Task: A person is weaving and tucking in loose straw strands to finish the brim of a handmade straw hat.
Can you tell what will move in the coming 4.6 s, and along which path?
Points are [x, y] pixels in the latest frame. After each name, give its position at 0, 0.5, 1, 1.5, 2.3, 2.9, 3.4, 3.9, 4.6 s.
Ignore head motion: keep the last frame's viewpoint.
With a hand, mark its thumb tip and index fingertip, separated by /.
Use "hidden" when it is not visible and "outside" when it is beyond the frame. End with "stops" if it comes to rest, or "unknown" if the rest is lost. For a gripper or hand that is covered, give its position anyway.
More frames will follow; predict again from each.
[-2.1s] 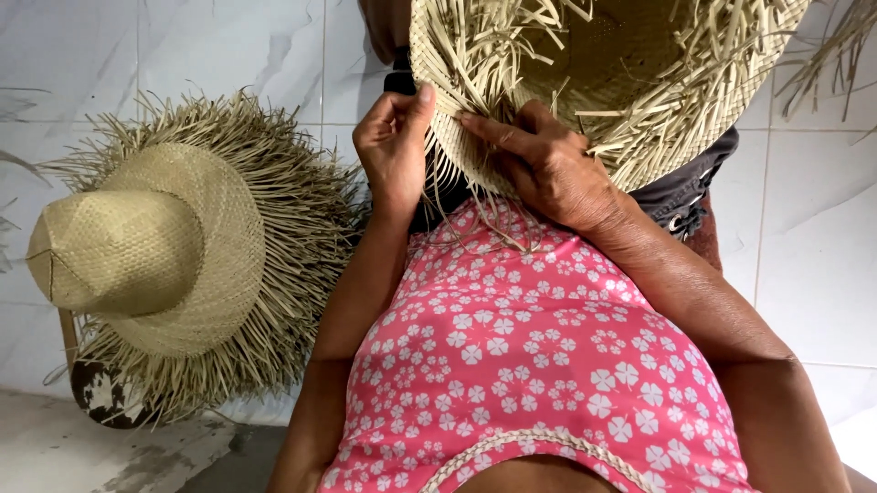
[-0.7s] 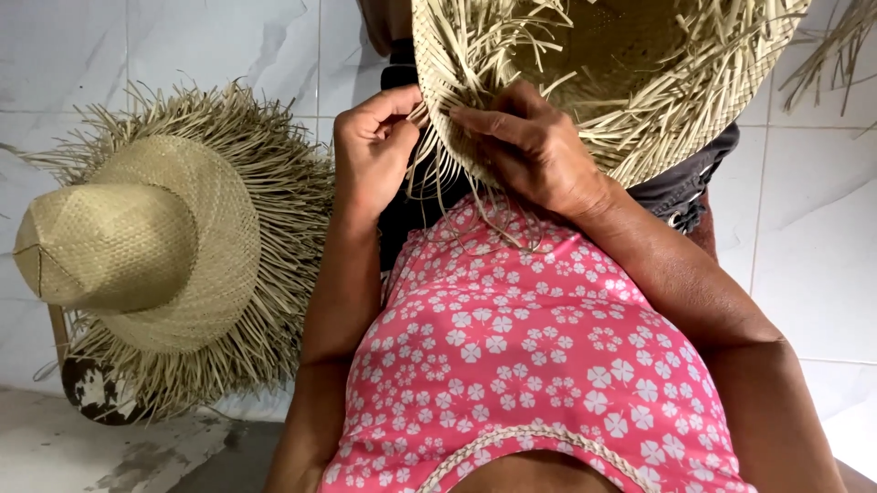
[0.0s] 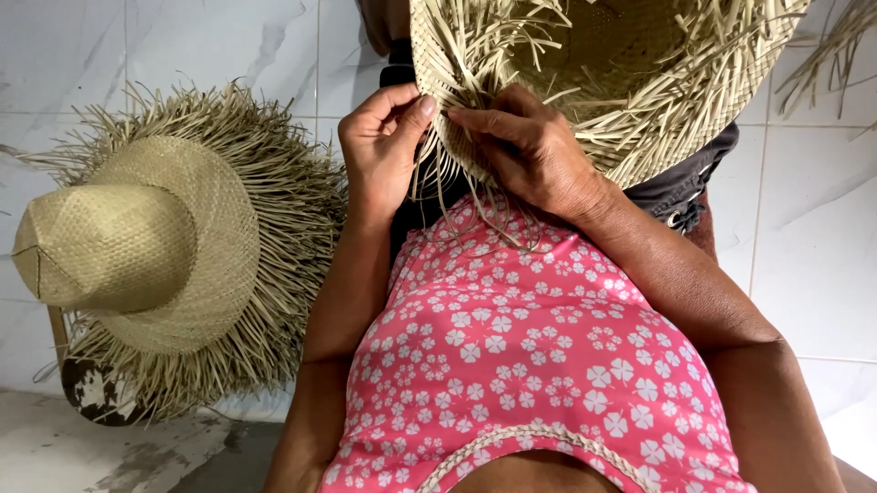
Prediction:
left hand: [432, 110]/[423, 86] [429, 112]/[422, 90] [432, 113]/[427, 94] [430, 123]/[423, 97] [426, 129]/[420, 99] [432, 126]/[426, 97] [417, 130]/[401, 70] [370, 132]/[371, 119] [409, 165]/[405, 165]
right hand: [480, 140]/[454, 116] [481, 141]/[456, 113] [468, 142]/[455, 116] [476, 138]/[457, 116] [466, 142]/[454, 119] [472, 144]/[465, 132] [453, 129]/[455, 123] [457, 122]/[457, 118] [456, 121]/[458, 117]

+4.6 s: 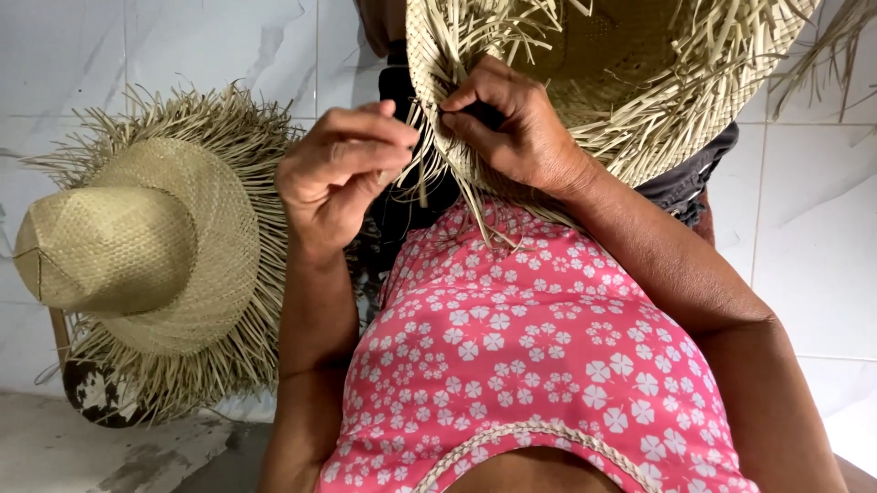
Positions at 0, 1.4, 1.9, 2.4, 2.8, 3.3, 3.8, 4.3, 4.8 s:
left hand: [403, 167]/[398, 166] [422, 109]/[398, 83] [370, 107]/[357, 98] [428, 113]/[425, 112] [428, 109]/[430, 110] [426, 128]/[420, 101] [426, 126]/[420, 105] [419, 133]/[416, 108] [421, 136]/[416, 108]
right hand: [449, 123]/[452, 119] [445, 128]/[442, 118] [479, 140]/[444, 115] [552, 161]/[510, 134] [611, 164]/[605, 141] [474, 144]/[452, 126] [469, 147]/[449, 128] [460, 149]/[446, 129] [463, 140]/[453, 128]

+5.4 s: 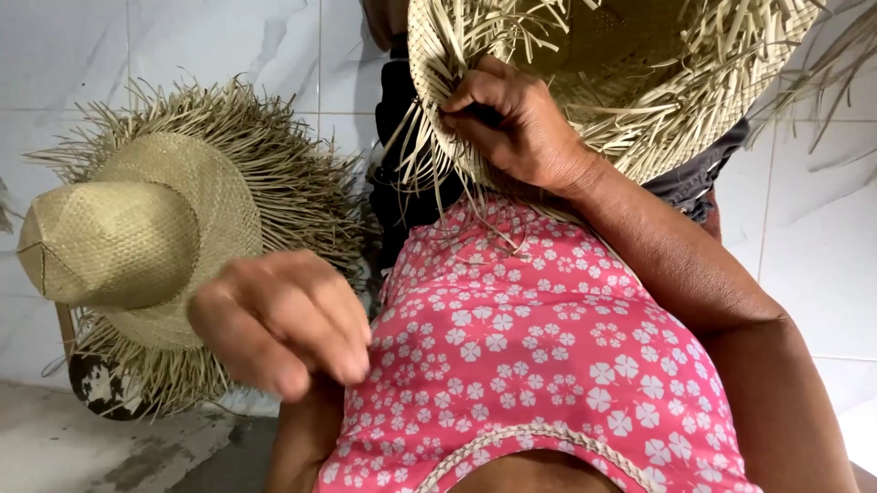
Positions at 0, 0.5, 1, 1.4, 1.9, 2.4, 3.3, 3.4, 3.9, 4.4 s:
left hand: [300, 385]/[298, 389] [413, 116]/[413, 99] [397, 138]/[391, 132] [408, 113]/[407, 105] [413, 107]/[412, 102] [435, 102]/[406, 81] [430, 118]/[427, 111] [430, 117]/[429, 111] [433, 112]/[431, 108] [428, 114]/[425, 99]
right hand: [451, 124]/[452, 119] [451, 123]/[450, 115] [451, 124]/[450, 116] [450, 124]/[449, 117] [453, 125]/[451, 115] [450, 124]/[450, 114] [526, 155]/[496, 129] [557, 166]/[523, 137] [623, 163]/[627, 145] [476, 142]/[453, 118]

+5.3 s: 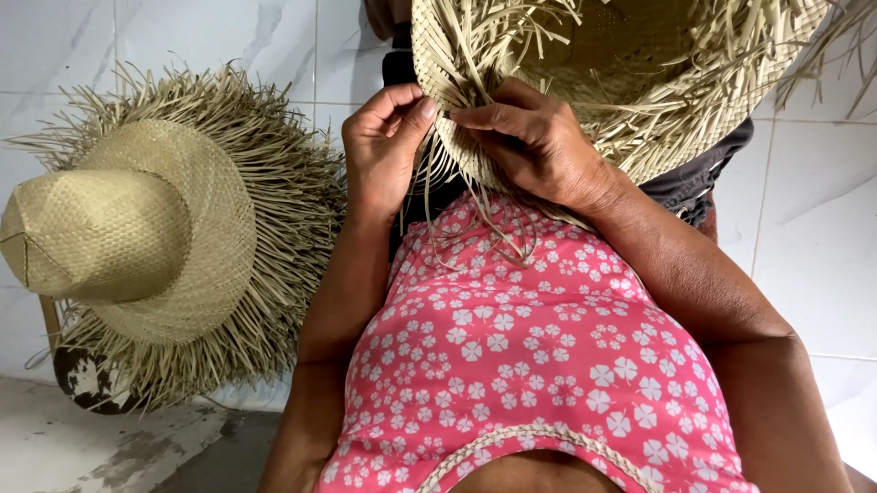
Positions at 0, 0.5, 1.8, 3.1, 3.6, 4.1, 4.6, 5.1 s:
left hand: [434, 113]/[429, 92] [428, 122]/[423, 93] [360, 294]/[362, 277] [405, 152]/[407, 154] [417, 115]/[415, 109] [428, 107]/[424, 96] [432, 89]/[416, 73] [442, 134]/[437, 136]
right hand: [471, 139]/[453, 118] [469, 145]/[456, 118] [458, 127]/[461, 116] [462, 125]/[463, 114] [461, 125]/[462, 114] [461, 125]/[462, 114] [467, 125]/[456, 105] [509, 143]/[472, 116]

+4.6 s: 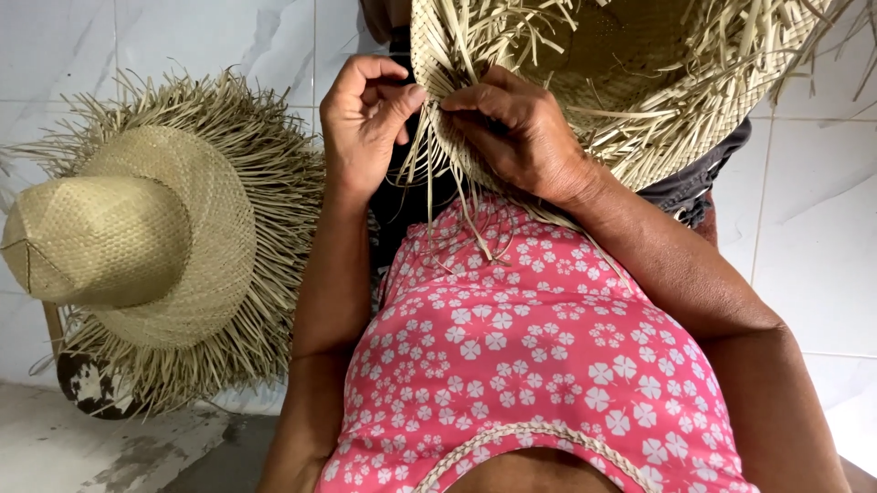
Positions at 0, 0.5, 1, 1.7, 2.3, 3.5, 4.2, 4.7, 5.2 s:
straw hat with tucked-in brim strands: [612, 66] [602, 61] [610, 71] [607, 74] [600, 73] [603, 69] [610, 74] [616, 66] [629, 45]
left hand: [422, 92]/[405, 76] [433, 136]/[428, 138] [436, 127]/[435, 122] [425, 154]/[426, 116] [427, 123]/[420, 102] [429, 130]/[423, 104] [429, 136]/[424, 105] [431, 139]/[426, 111] [425, 141]/[412, 74]
right hand: [457, 127]/[446, 107] [500, 143]/[462, 118] [569, 181]/[530, 148] [554, 177]/[527, 162] [480, 150]/[456, 130] [465, 148]/[451, 130] [463, 152]/[456, 131] [472, 144]/[459, 134] [464, 145]/[464, 137]

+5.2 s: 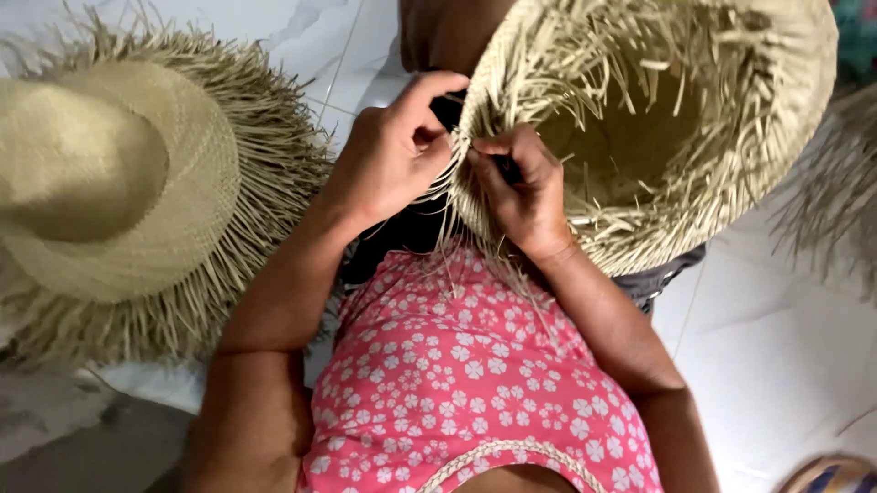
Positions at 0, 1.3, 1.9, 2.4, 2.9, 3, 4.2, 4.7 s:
straw hat with tucked-in brim strands: [644, 115] [595, 59] [599, 43] [598, 47] [602, 45] [603, 45] [596, 38] [598, 36]
left hand: [446, 147]/[458, 83] [439, 149]/[439, 141] [432, 133]/[431, 123] [435, 130]/[435, 120] [437, 127]/[433, 122] [438, 129]/[435, 119] [446, 98]/[447, 120] [438, 104]/[437, 111]
right hand: [475, 160]/[479, 153] [469, 155]/[467, 145] [459, 143]/[459, 131] [466, 149]/[464, 141] [468, 150]/[466, 141] [467, 150]/[465, 140] [467, 125]/[461, 113] [490, 152]/[458, 124]

